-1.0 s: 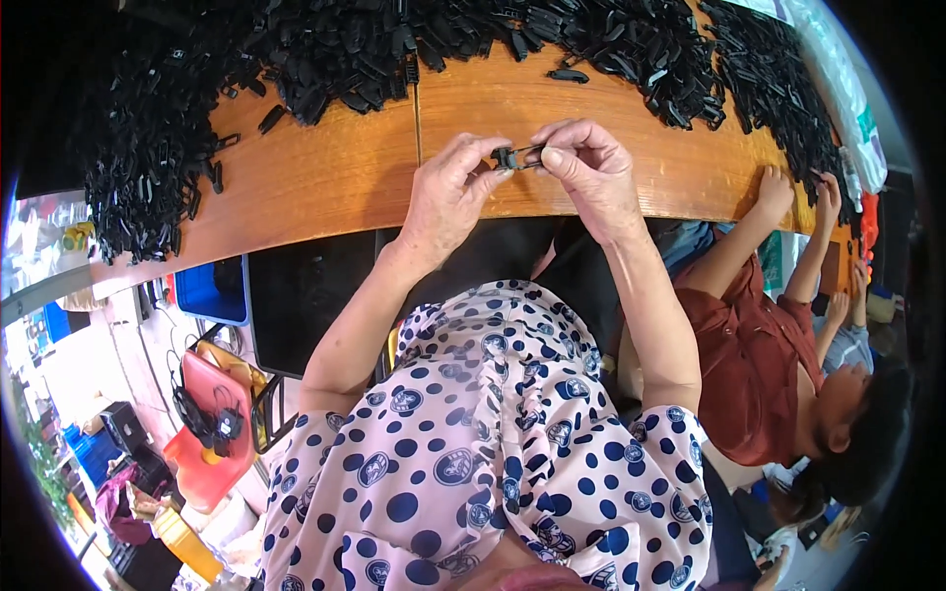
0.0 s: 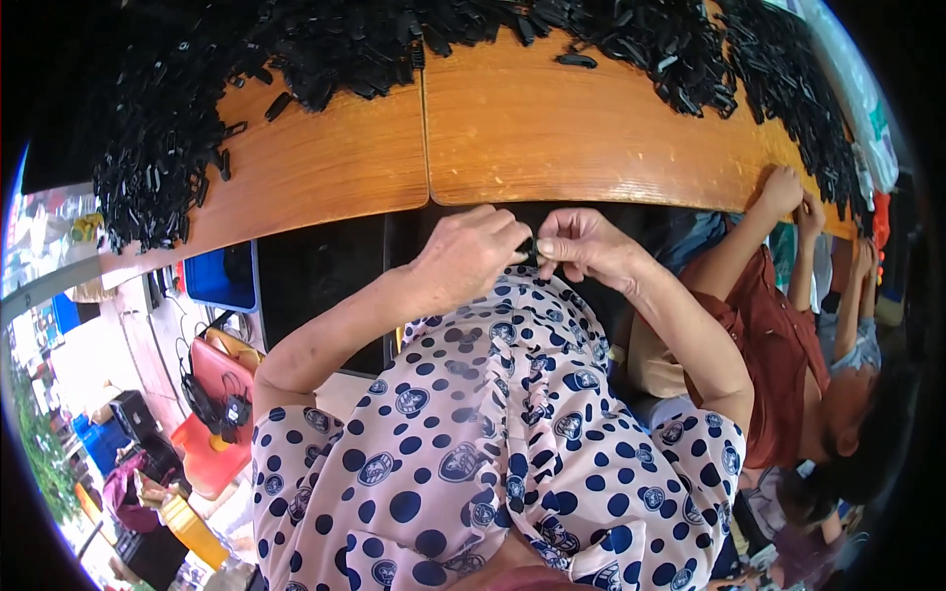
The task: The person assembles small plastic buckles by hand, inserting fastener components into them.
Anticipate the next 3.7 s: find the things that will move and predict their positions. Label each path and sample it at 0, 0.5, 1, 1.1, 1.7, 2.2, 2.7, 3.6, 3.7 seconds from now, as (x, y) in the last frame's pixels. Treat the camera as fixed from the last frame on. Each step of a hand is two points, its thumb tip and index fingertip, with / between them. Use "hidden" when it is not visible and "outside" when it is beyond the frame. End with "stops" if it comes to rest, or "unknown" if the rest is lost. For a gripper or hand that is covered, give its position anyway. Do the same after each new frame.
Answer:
black plastic buckle body: (525, 245) (526, 220) (476, 91) hidden hidden hidden hidden hidden hidden
black plastic fastener insert: (534, 251) (533, 232) (476, 92) hidden hidden hidden hidden hidden hidden
black plastic fastener insert: (576, 61) (576, 61) (576, 61) (570, 59) (571, 91) (570, 128) (545, 165) (455, 183) (448, 184)
black plastic buckle body: hidden hidden hidden hidden hidden (538, 132) (530, 161) (453, 186) (446, 188)
left hand: (517, 258)/(521, 238) (513, 228)/(522, 209) (497, 91)/(501, 85) (510, 60)/(507, 56) (519, 58)/(508, 45) (538, 148)/(534, 123) (526, 173)/(530, 151) (471, 195)/(482, 173) (462, 197)/(475, 178)
right hand: (539, 244)/(544, 247) (544, 210)/(492, 222) (545, 104)/(548, 93) (567, 75)/(573, 59) (584, 84)/(596, 80) (566, 139)/(569, 126) (555, 167)/(555, 162) (470, 189)/(458, 219) (462, 193)/(454, 225)

